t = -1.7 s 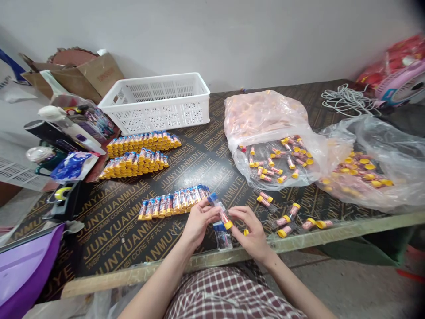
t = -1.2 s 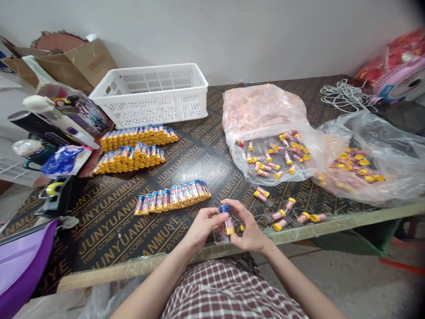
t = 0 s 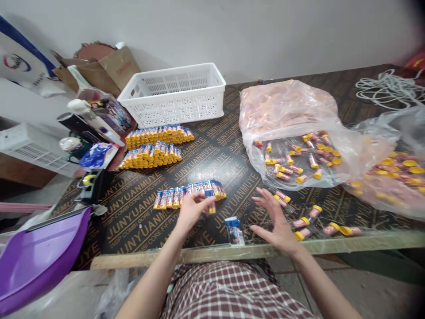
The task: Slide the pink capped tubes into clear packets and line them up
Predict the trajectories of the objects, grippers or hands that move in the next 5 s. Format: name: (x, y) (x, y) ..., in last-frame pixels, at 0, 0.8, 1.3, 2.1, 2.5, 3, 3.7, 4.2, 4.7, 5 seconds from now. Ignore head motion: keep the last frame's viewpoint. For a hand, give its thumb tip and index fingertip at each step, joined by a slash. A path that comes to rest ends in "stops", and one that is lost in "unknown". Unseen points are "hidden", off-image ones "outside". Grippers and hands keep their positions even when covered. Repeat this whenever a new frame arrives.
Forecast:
pink tube with yellow cap: (262, 231) (264, 231) (262, 214) (249, 206) (237, 211) (240, 208) (237, 216) (245, 226) stops
clear packet with blue top: hidden (235, 232) (235, 230) (222, 198) (223, 201) (220, 197) (226, 202) (243, 216) stops
left hand: (215, 198)/(209, 202) (234, 224)/(231, 223) (231, 223)/(230, 224) (218, 192)/(217, 197) (220, 192)/(220, 196) (217, 191)/(215, 197) (233, 204)/(228, 196) (249, 220)/(248, 223) stops
right hand: (253, 224)/(262, 193) (263, 233)/(257, 221) (262, 215)/(256, 205) (258, 220)/(256, 210) (248, 223)/(243, 213) (250, 221)/(245, 211) (247, 223)/(241, 212) (249, 235)/(246, 203) (248, 236)/(251, 203) (248, 235)/(252, 202)

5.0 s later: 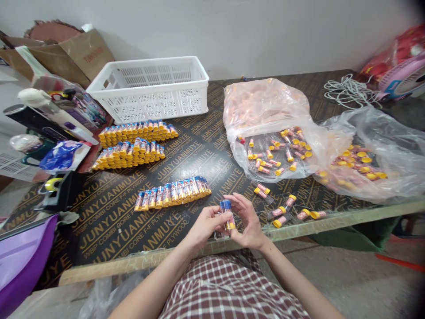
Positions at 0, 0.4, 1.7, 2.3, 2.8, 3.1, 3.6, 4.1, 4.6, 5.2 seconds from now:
pink tube with yellow cap: (262, 194) (262, 194) (247, 201) (250, 203) (245, 204) (244, 205) (239, 212) (230, 218) (221, 213) (225, 220)
clear packet with blue top: hidden hidden (218, 224) (220, 224) (219, 221) (218, 214) (215, 205) (215, 203) (213, 201) (223, 210)
left hand: (233, 214)/(233, 219) (227, 210)/(228, 215) (200, 201)/(196, 205) (216, 215)/(215, 219) (216, 213)/(211, 211) (222, 215)/(219, 211) (213, 197)/(212, 202) (211, 195)/(210, 202) (217, 201)/(213, 194) (224, 206)/(224, 213)
right hand: (232, 228)/(235, 196) (226, 223)/(228, 193) (245, 198)/(247, 194) (248, 203)/(248, 199) (245, 204)/(241, 203) (244, 205)/(242, 204) (238, 209)/(241, 189) (224, 218)/(228, 192) (230, 221)/(229, 201) (230, 228)/(227, 197)

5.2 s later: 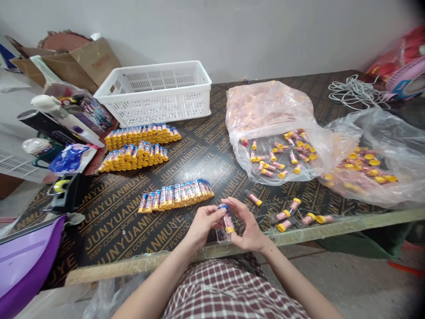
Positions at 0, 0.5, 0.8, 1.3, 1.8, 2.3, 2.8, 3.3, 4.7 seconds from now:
pink tube with yellow cap: (228, 223) (217, 209) (194, 182) hidden hidden hidden hidden hidden hidden
clear packet with blue top: (225, 214) (215, 202) (192, 179) hidden hidden hidden hidden hidden hidden
pink tube with yellow cap: (254, 198) (254, 198) (254, 199) (254, 199) (249, 199) (240, 198) (234, 200) (223, 209) (185, 188)
clear packet with blue top: hidden hidden (223, 228) (223, 228) (222, 227) (215, 199) (211, 192) (214, 197) (182, 185)
left hand: (227, 209)/(227, 216) (218, 196)/(213, 196) (200, 179)/(194, 175) (221, 212)/(215, 212) (218, 219)/(217, 220) (218, 203)/(208, 194) (206, 188)/(204, 194) (214, 193)/(212, 190) (197, 188)/(189, 184)
right hand: (233, 232)/(229, 200) (229, 225)/(233, 192) (238, 209)/(242, 186) (249, 201)/(250, 189) (252, 202)/(249, 194) (249, 208)/(245, 201) (244, 215)/(240, 205) (235, 217)/(226, 209) (240, 218)/(248, 188)

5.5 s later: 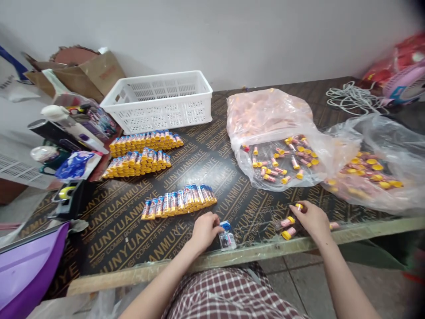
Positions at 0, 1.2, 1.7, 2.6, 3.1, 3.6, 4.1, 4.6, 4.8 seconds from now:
pink tube with yellow cap: (299, 208) (240, 210) (226, 216) (213, 224) (212, 223) (212, 221) (201, 217) (157, 201) hidden
clear packet with blue top: (226, 235) (213, 203) (214, 203) (215, 217) (213, 215) (213, 214) (204, 209) (160, 197) hidden
left hand: (224, 227)/(220, 227) (210, 196)/(208, 199) (212, 199)/(212, 202) (217, 214)/(220, 219) (217, 214)/(221, 217) (216, 212)/(221, 215) (206, 208)/(209, 212) (163, 198)/(158, 204) (174, 199)/(172, 203)
right hand: (291, 205)/(297, 204) (249, 222)/(244, 212) (241, 229)/(233, 218) (227, 235)/(215, 203) (225, 234)/(216, 202) (225, 233)/(217, 200) (217, 229)/(218, 194) (232, 212)/(236, 186) (246, 196)/(247, 180)

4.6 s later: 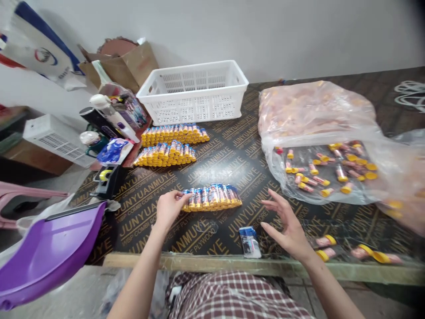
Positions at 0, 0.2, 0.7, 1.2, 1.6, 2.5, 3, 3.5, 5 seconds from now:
pink tube with yellow cap: hidden hidden (300, 174) (309, 185) (276, 209) (251, 225) (251, 237) (253, 239) hidden
clear packet with blue top: (250, 242) (250, 242) (250, 242) (253, 243) (242, 211) (240, 216) (247, 226) (248, 227) hidden
left hand: (188, 193)/(183, 198) (201, 196)/(197, 199) (246, 232)/(245, 235) (246, 233)/(244, 235) (246, 216)/(236, 204) (238, 209)/(240, 211) (254, 228)/(255, 230) (255, 229)/(257, 228) (217, 184)/(217, 180)
right hand: (264, 221)/(272, 193) (281, 205)/(283, 188) (293, 175)/(296, 173) (301, 186)/(300, 177) (283, 221)/(281, 209) (266, 240)/(256, 229) (258, 245)/(250, 211) (258, 250)/(252, 211) (253, 231)/(255, 202)

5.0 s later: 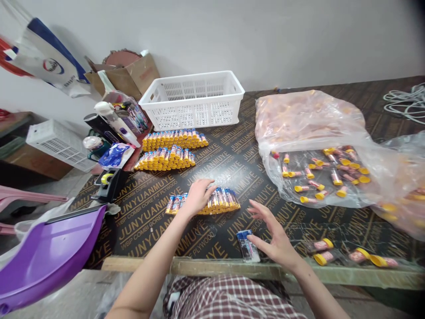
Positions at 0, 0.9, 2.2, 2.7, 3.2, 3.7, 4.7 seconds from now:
pink tube with yellow cap: hidden hidden (279, 210) (269, 216) (254, 227) (261, 243) (239, 226)
clear packet with blue top: (248, 245) (248, 245) (248, 210) (243, 205) (241, 211) (258, 231) (236, 216)
handful of pink tubes: (309, 189) (308, 189) hidden (313, 236) stops
left hand: (215, 187)/(216, 183) (246, 242)/(242, 237) (248, 209)/(245, 209) (238, 199)/(237, 205) (247, 210)/(241, 204) (267, 237)/(265, 237) (242, 219)/(240, 223)
right hand: (250, 232)/(252, 204) (288, 178)/(294, 167) (284, 216)/(280, 207) (278, 231)/(276, 219) (266, 237)/(262, 221) (264, 253)/(260, 216) (261, 241)/(274, 205)

